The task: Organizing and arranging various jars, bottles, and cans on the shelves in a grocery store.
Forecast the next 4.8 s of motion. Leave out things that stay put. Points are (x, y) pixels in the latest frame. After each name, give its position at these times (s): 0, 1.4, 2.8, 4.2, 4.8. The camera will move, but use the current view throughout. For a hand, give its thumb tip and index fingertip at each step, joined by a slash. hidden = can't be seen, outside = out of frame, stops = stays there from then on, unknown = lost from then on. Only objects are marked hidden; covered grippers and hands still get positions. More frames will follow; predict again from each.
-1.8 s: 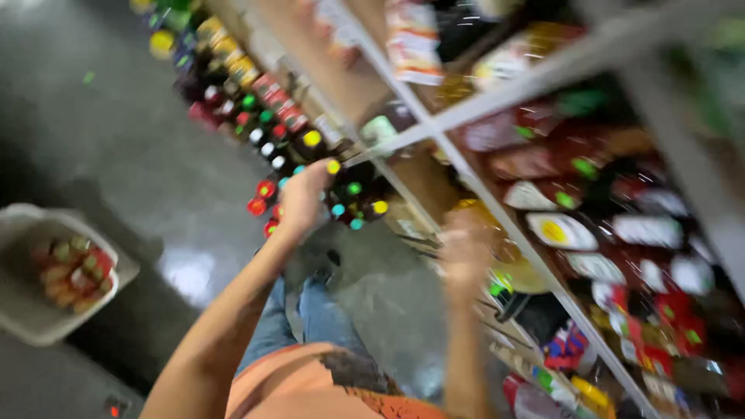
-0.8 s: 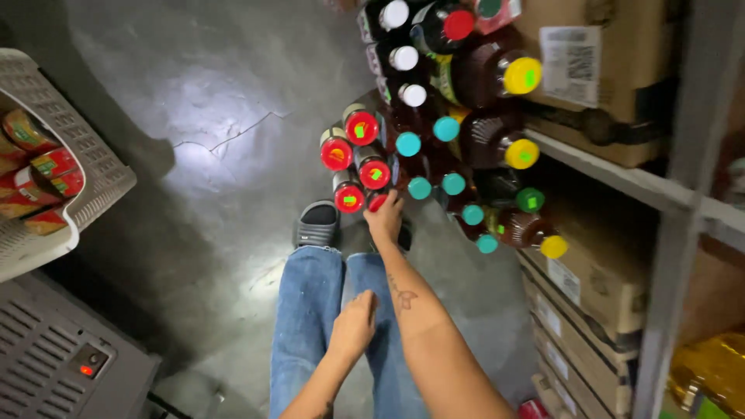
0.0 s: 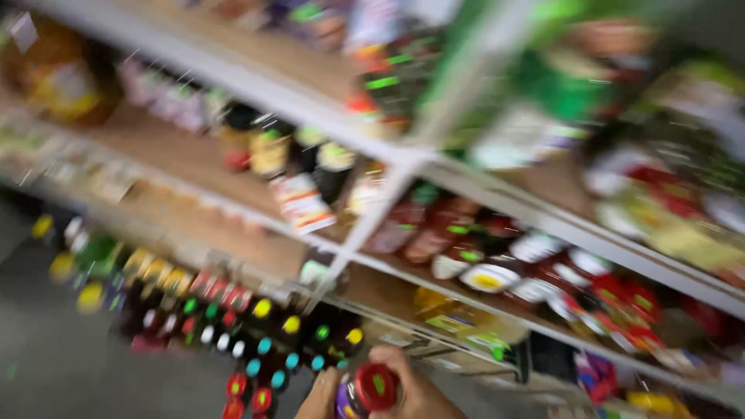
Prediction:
red-lidded sauce jar with purple label: (365, 392) (560, 153) (548, 156) hidden hidden
left hand: (351, 402)/(347, 365) (584, 191)/(574, 149) (583, 190)/(589, 138) (297, 317)/(300, 312) outside
right hand: (375, 418)/(379, 353) (570, 178)/(597, 141) (618, 147)/(572, 137) (414, 361)/(424, 341) (256, 394)/(246, 387)

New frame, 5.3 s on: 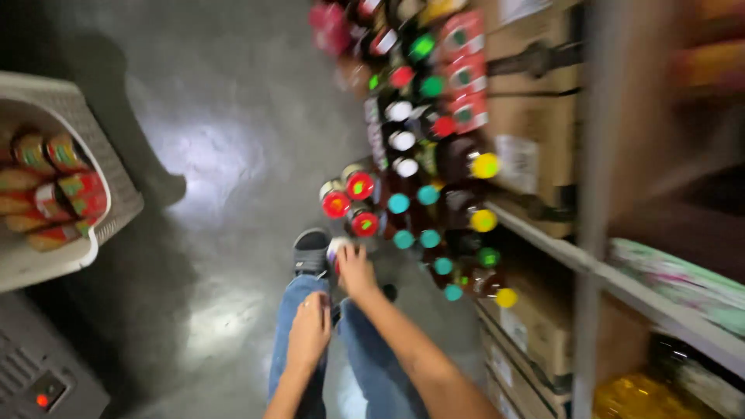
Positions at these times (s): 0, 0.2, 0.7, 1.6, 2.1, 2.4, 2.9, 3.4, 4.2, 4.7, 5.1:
red-lidded sauce jar with purple label: (341, 254) (357, 354) outside hidden hidden hidden hidden hidden hidden hidden hidden
left hand: (328, 311)/(324, 299) (346, 400)/(348, 337) outside unknown
right hand: (343, 277)/(341, 246) (359, 376)/(369, 327) unknown

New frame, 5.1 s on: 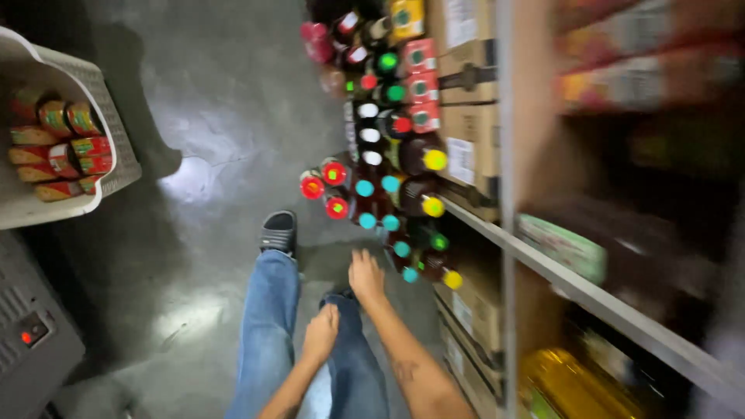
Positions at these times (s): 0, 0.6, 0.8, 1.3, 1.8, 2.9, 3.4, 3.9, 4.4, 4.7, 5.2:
red-lidded sauce jar with purple label: (335, 205) (338, 196) (342, 246) outside hidden hidden hidden hidden hidden hidden hidden
left hand: (337, 307)/(334, 313) (350, 281)/(352, 277) (336, 305)/(338, 287) outside unknown
right hand: (353, 264)/(357, 247) (341, 209)/(356, 188) (352, 255)/(365, 249) outside unknown

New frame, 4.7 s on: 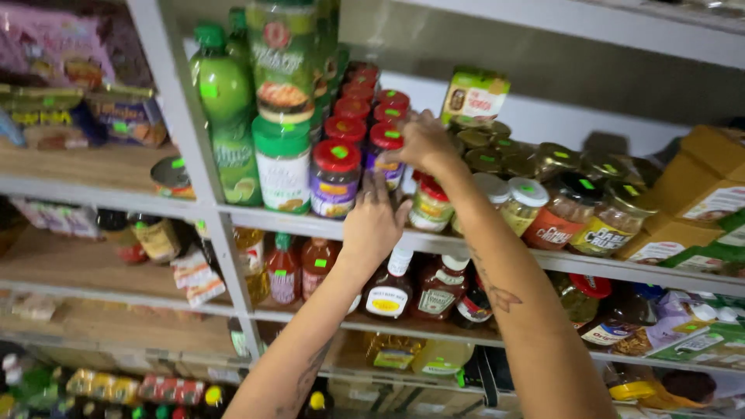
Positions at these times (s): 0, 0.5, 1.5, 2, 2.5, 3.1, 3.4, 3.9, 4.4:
red-lidded sauce jar with purple label: (385, 154) hidden hidden hidden hidden (376, 167) stops
red-lidded sauce jar with purple label: outside outside outside outside outside (340, 331) (374, 225) (373, 223) (373, 218)
left hand: (410, 201)/(375, 168) outside/(269, 418) outside outside outside (314, 395)/(312, 293) (338, 242)/(327, 186) (362, 224)/(369, 196) (363, 219)/(357, 188)
right hand: (383, 162)/(396, 121) outside/(248, 412) outside outside outside (322, 372)/(372, 310) (345, 265)/(402, 201) (346, 244)/(405, 205) (367, 249)/(411, 206)

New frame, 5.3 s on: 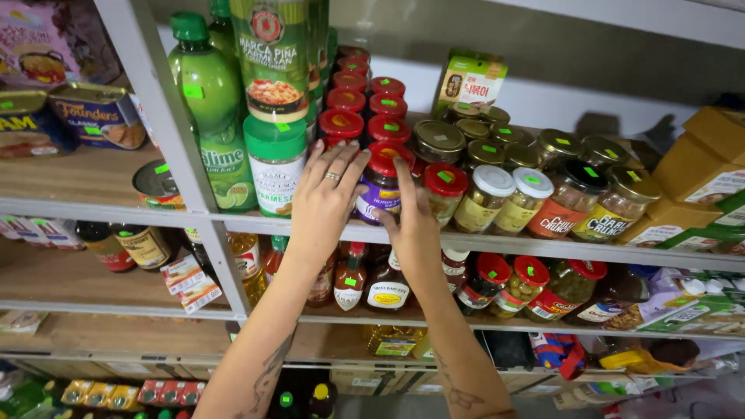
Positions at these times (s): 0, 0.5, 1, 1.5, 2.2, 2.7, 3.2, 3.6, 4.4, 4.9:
red-lidded sauce jar with purple label: (383, 183) (419, 207) stops
red-lidded sauce jar with purple label: outside outside outside outside outside outside outside (558, 386) (427, 37) (397, 61)
left hand: (364, 192)/(364, 151) (324, 278)/(324, 258) outside outside outside unknown
right hand: (374, 215)/(400, 161) (379, 218)/(412, 185) outside outside outside unknown

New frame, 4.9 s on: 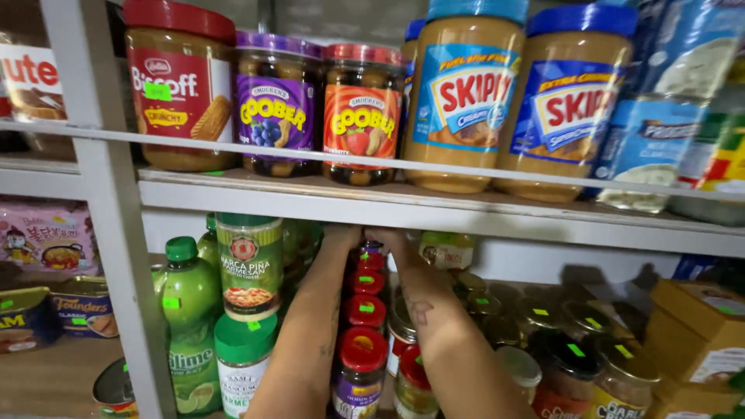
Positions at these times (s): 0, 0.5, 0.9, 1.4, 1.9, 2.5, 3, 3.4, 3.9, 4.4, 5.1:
red-lidded sauce jar with purple label: (371, 246) (376, 247) (380, 249) (386, 251) (386, 251) (386, 251) (386, 251) (386, 251) (386, 251) hidden hidden
left hand: (364, 220)/(355, 196) (361, 223)/(357, 205) (388, 221)/(383, 205) (394, 399)/(396, 332) (434, 382)/(433, 327) (435, 388)/(424, 341) (435, 384)/(443, 349) (463, 331)/(441, 298) (500, 359)/(484, 310) (482, 378)/(512, 319) outside
right hand: (368, 224)/(374, 201) (372, 242)/(375, 211) (381, 261)/(382, 234) (447, 403)/(446, 339) (476, 381)/(461, 341) (472, 370)/(473, 334) (490, 384)/(484, 339) (490, 348)/(495, 315) (509, 361)/(515, 314) (571, 383)/(587, 323) outside

